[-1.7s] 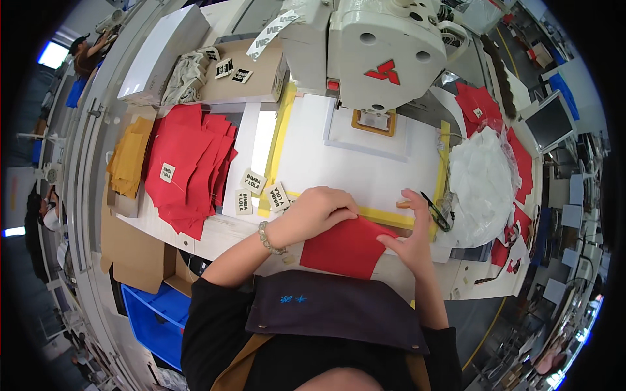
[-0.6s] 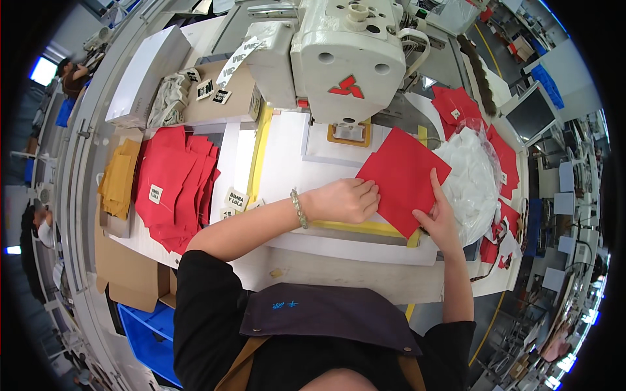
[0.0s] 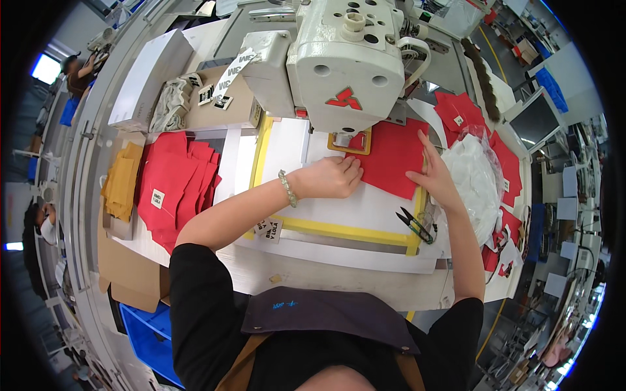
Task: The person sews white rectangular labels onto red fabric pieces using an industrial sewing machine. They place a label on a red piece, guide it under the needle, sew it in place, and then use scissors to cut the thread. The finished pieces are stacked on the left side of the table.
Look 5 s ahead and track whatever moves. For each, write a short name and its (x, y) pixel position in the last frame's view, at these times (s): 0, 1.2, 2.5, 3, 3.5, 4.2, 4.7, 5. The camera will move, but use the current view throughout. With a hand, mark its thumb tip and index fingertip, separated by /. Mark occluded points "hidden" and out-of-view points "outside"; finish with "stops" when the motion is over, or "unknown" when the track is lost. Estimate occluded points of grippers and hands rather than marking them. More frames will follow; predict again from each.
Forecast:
red fabric piece: (389, 156) (348, 146) stops
left hand: (344, 179)/(356, 168) (307, 178)/(312, 162) (306, 172)/(309, 158) (305, 172)/(307, 163) (304, 171)/(303, 166) (297, 171)/(303, 164) (255, 218)/(266, 207) (259, 210)/(259, 204)
right hand: (410, 175)/(420, 133) (504, 117)/(524, 119) (392, 179)/(383, 165) (393, 181)/(384, 170) (393, 181)/(385, 171) (393, 181)/(384, 170) (395, 178)/(387, 168) (378, 197)/(371, 182)

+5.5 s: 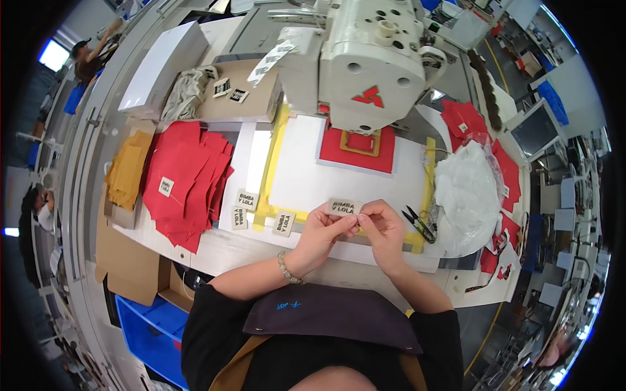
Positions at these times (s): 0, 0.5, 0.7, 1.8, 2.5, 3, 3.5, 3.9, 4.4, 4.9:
white BIMBA Y LOLA label: (342, 207) (355, 210) (357, 200) (357, 142) stops
left hand: (353, 218)/(353, 216) (357, 218)/(352, 211) (348, 202)/(344, 189) (351, 188)/(354, 151) (357, 180)/(356, 143) (352, 178)/(354, 149) (341, 170)/(338, 132) (344, 172)/(337, 131) (347, 171)/(338, 132) (349, 172)/(339, 133)
right hand: (359, 221)/(361, 213) (362, 212)/(361, 205) (362, 205)/(361, 198) (361, 140)/(364, 139) (367, 152)/(369, 149) (369, 167)/(368, 149) (364, 167)/(360, 150) (363, 167)/(355, 151) (373, 165)/(360, 150) (376, 167)/(362, 149)

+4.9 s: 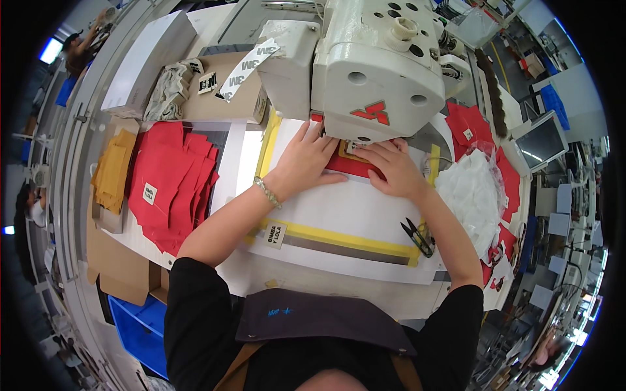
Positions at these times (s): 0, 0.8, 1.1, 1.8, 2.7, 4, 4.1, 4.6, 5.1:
white BIMBA Y LOLA label: (357, 149) (354, 150) (352, 145) hidden (339, 143) (352, 152) stops
left hand: (343, 179)/(334, 135) (343, 182)/(335, 135) (342, 174)/(334, 131) (341, 165)/(329, 130) (318, 164)/(318, 135) (326, 156)/(344, 151) (326, 157)/(343, 152) (323, 154)/(338, 148) (321, 145)/(325, 142)

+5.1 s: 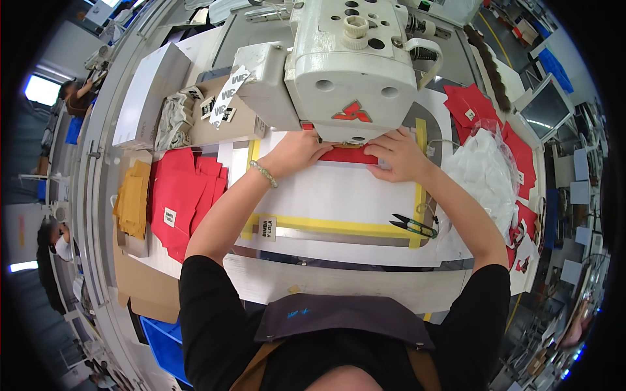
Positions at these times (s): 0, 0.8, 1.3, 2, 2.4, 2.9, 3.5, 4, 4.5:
red fabric piece: (347, 151) (357, 156) (357, 151) (352, 194) stops
white BIMBA Y LOLA label: (356, 147) (359, 147) (360, 146) (355, 209) (356, 211) (356, 214) (355, 214) (355, 214) (355, 208)
left hand: (326, 150)/(329, 146) (318, 171)/(322, 156) (345, 173)/(338, 169) (327, 241)/(335, 231) (328, 244)/(339, 230) (347, 234)/(362, 211) (342, 234)/(358, 221) (338, 239)/(353, 222) (328, 242)/(341, 230)
right hand: (371, 165)/(369, 152) (391, 175)/(389, 168) (389, 162)/(393, 160) (393, 239)/(387, 235) (388, 244)/(386, 236) (387, 246)/(387, 237) (388, 246)/(387, 239) (388, 245)/(388, 238) (433, 241)/(433, 230)

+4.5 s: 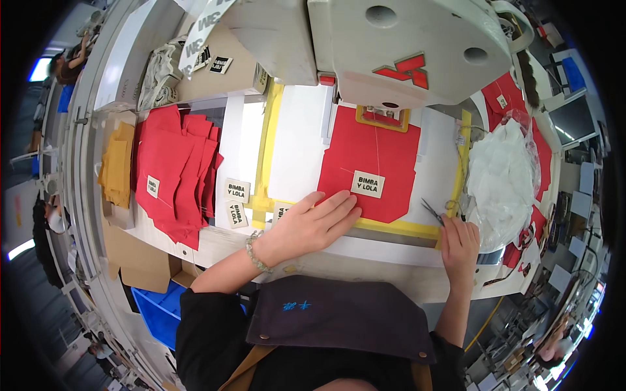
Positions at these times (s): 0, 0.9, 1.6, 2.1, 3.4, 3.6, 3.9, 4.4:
red fabric piece: (371, 164) (333, 188) (321, 155) (153, 148) (156, 178) stops
white BIMBA Y LOLA label: (368, 184) (347, 204) (232, 181) (151, 165) (149, 195) stops
black and green thread snips: (433, 213) (386, 153) (400, 160) (437, 192) (437, 210) stops
thin white backing sheet: hidden hidden hidden hidden hidden (498, 177) (423, 176) (413, 169)
left hand: (333, 220)/(350, 208) (339, 255)/(355, 247) (305, 130)/(311, 126) (119, 182)/(113, 180) (340, 178)/(361, 172) (355, 183)/(375, 168) (399, 188)/(403, 139) (397, 164)/(401, 157)
right hand: (445, 229)/(447, 218) (401, 161)/(384, 142) (403, 169)/(404, 152) (431, 196)/(438, 179) (480, 165)/(483, 166) (488, 167)/(492, 168) (429, 183)/(435, 186) (418, 175)/(427, 174)

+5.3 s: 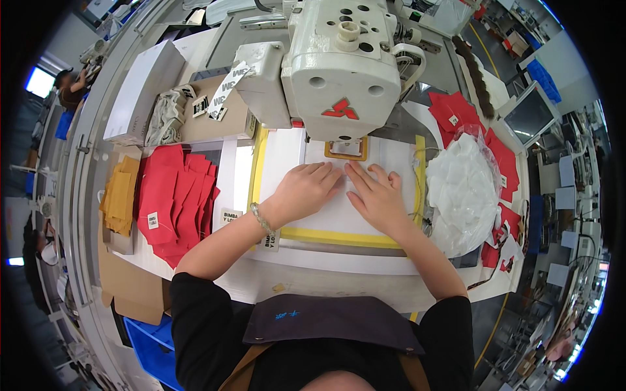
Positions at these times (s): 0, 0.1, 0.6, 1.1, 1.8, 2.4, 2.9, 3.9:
thin white backing sheet: (344, 174) (346, 164) (347, 150) stops
white wrapping strip with patterned strap: (510, 250) (510, 250) (510, 250) (510, 250) (511, 246) (509, 232) (508, 239) (497, 277)
left hand: (334, 196)/(340, 170) (340, 196)/(345, 169) (360, 192)/(356, 154) (363, 190)/(358, 152) (343, 199)/(360, 174) (363, 224)/(384, 208) (368, 235)/(389, 221) (446, 283)/(456, 266)
right hand: (351, 195)/(351, 169) (350, 194)/(351, 169) (351, 195)/(350, 167) (351, 195)/(350, 168) (487, 253)/(498, 249) (499, 242)/(514, 231) (503, 254)/(507, 247) (488, 282)/(488, 292)

